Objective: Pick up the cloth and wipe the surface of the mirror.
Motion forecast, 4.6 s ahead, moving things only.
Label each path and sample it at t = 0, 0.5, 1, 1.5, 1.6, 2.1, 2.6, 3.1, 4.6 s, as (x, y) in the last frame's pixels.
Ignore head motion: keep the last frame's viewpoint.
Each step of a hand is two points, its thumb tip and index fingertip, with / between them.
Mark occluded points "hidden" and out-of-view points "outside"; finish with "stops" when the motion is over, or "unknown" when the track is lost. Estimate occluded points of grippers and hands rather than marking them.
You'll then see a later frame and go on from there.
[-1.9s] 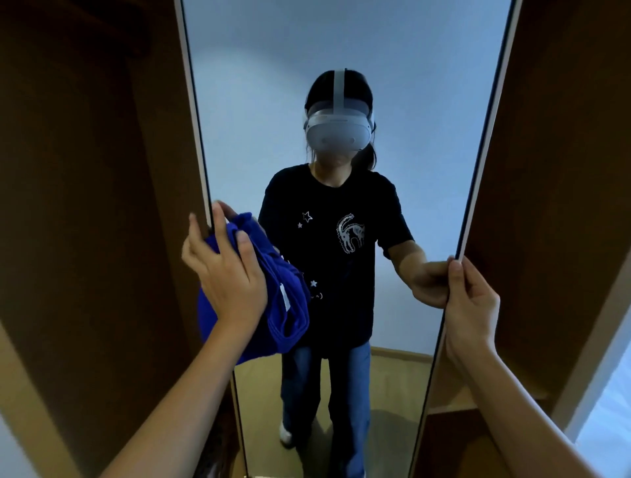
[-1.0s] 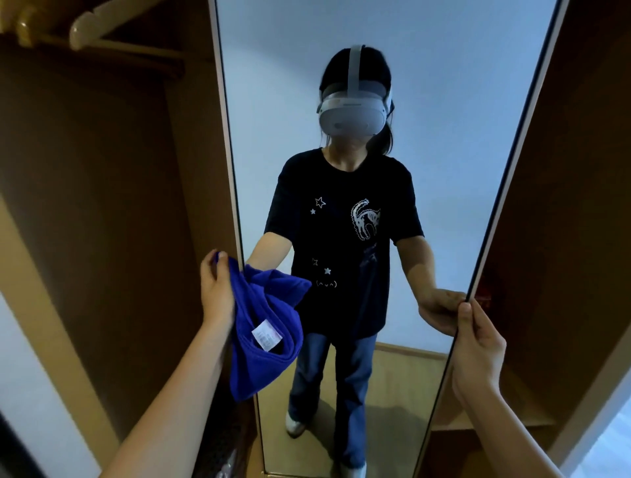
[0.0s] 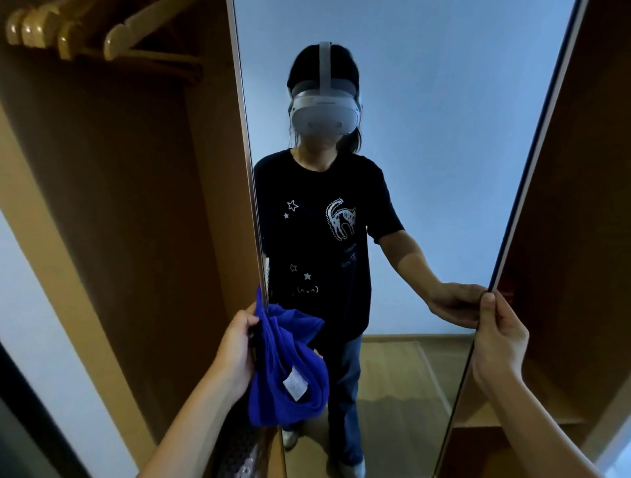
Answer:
blue cloth: (286, 363) (291, 364) (300, 349) (294, 252) (295, 250) (296, 271) (295, 245) (290, 176) outside
full-length framed mirror: (385, 197) (386, 202) (384, 199) (379, 203) (379, 201) (379, 203) (382, 208) (386, 212) (395, 175)
left hand: (260, 321)/(276, 300) (283, 342)/(269, 307) (285, 327)/(270, 304) (274, 213)/(248, 185) (274, 213)/(248, 182) (275, 236)/(259, 211) (272, 204)/(248, 174) (265, 118)/(239, 92) outside
right hand: (491, 294)/(482, 280) (493, 294)/(485, 283) (490, 295)/(484, 282) (487, 296)/(480, 283) (487, 294)/(480, 282) (510, 238)/(491, 236) (520, 205)/(499, 218) (522, 186)/(506, 197) (567, 61)/(533, 83)

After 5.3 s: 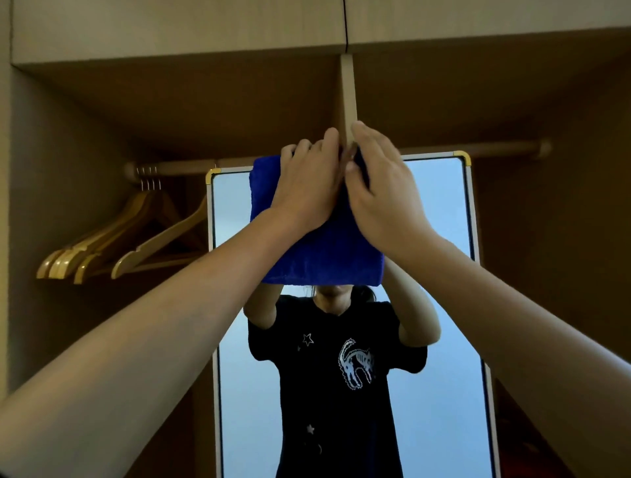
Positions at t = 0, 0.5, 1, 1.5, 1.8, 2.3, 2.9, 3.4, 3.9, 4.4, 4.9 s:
blue cloth: (320, 232) (314, 228) (391, 225) (417, 217) (424, 221) (430, 254) (439, 381) (433, 450) outside outside outside
left hand: (347, 155)/(340, 152) (316, 159)/(302, 162) (394, 155)/(385, 155) (428, 138)/(408, 155) (441, 137)/(416, 155) (446, 205)/(435, 170) (455, 345)/(446, 297) (444, 423)/(437, 376) outside outside outside
right hand: (353, 158)/(356, 119) (332, 180)/(345, 150) (413, 171)/(419, 148) (440, 158)/(437, 150) (453, 155)/(446, 146) (459, 214)/(459, 184) (463, 347)/(470, 311) (448, 420)/(466, 384) outside outside outside

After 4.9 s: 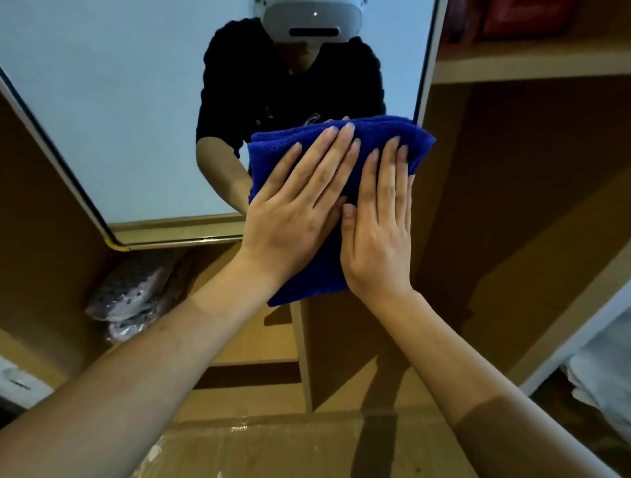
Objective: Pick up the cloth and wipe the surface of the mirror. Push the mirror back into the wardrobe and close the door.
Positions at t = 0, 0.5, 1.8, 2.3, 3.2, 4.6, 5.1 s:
blue cloth: (333, 207) (335, 279) hidden hidden hidden hidden hidden
left hand: (337, 186)/(349, 139) (326, 249)/(348, 229) unknown
right hand: (354, 196)/(385, 152) (371, 256)/(372, 226) unknown

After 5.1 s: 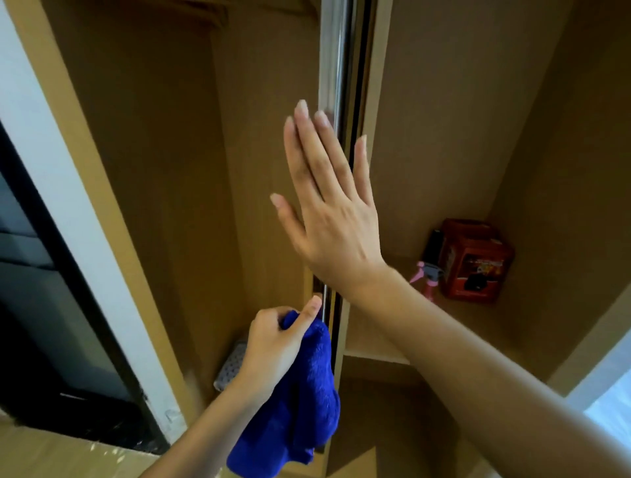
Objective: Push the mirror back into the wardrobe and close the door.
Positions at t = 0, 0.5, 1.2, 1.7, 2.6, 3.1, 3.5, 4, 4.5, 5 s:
blue cloth: (294, 399) (291, 370) (309, 332) (313, 316) (290, 287) (260, 239) (292, 185) (353, 32) (340, 68) (344, 128)
full-length framed mirror: (329, 168) (330, 164) (335, 149) (337, 147) (329, 161) (330, 46) stops
left hand: (318, 297)/(293, 336) (335, 303)/(309, 270) (331, 267)/(331, 242) (333, 247)/(330, 222) (305, 193)/(302, 201) (273, 86)/(278, 107) (317, 61)/(301, 67) outside outside (347, 53)/outside
right hand: (278, 188)/(295, 122) (284, 168)/(309, 110) (292, 157)/(313, 104) (299, 154)/(316, 105) (309, 149)/(306, 141) (276, 183)/(288, 171) (318, 96)/(317, 89) outside outside (362, 12)/outside

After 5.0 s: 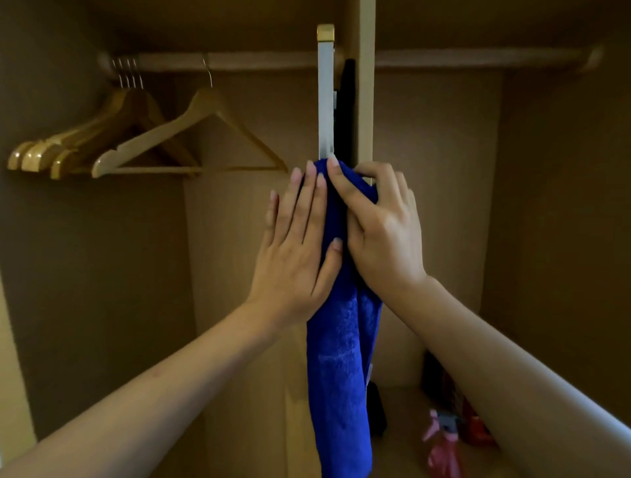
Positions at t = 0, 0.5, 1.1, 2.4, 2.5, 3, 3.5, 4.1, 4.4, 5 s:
blue cloth: (342, 310) (336, 385) (340, 341) (338, 471) outside outside outside outside outside outside
left hand: (336, 233)/(315, 176) (326, 313)/(319, 260) (331, 288)/(327, 233) (340, 462)/(369, 445) outside/(371, 453) outside outside outside outside outside
right hand: (347, 196)/(339, 158) (354, 278)/(342, 245) (308, 339)/(341, 302) outside outside outside outside outside outside outside

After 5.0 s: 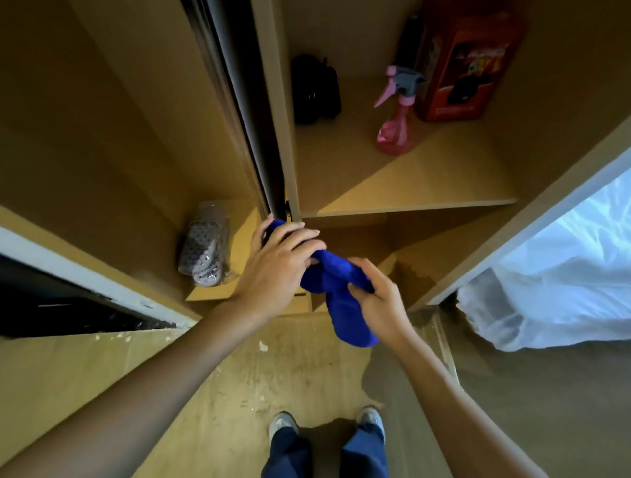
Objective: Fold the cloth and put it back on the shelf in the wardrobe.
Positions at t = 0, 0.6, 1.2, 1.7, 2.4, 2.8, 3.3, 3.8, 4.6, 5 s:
blue cloth: (333, 284) (382, 308) (358, 305) (365, 326) (411, 326) (402, 347) (388, 310) (412, 304) (379, 269) (355, 304)
left hand: (311, 253)/(321, 248) (348, 252)/(335, 258) (367, 251)/(369, 264) (368, 270)/(370, 245) (352, 320)/(337, 301) (351, 292)/(339, 279) (315, 277)/(304, 227) (335, 267)/(335, 269) (324, 176)/(371, 177) (262, 212)/(299, 214)
right hand: (353, 286)/(339, 267) (412, 305)/(385, 262) (344, 328)/(366, 254) (379, 304)/(374, 295) (448, 305)/(440, 303) (447, 321)/(436, 317) (448, 282)/(425, 258) (490, 227)/(472, 222) (464, 231)/(380, 277) (421, 384)/(370, 339)

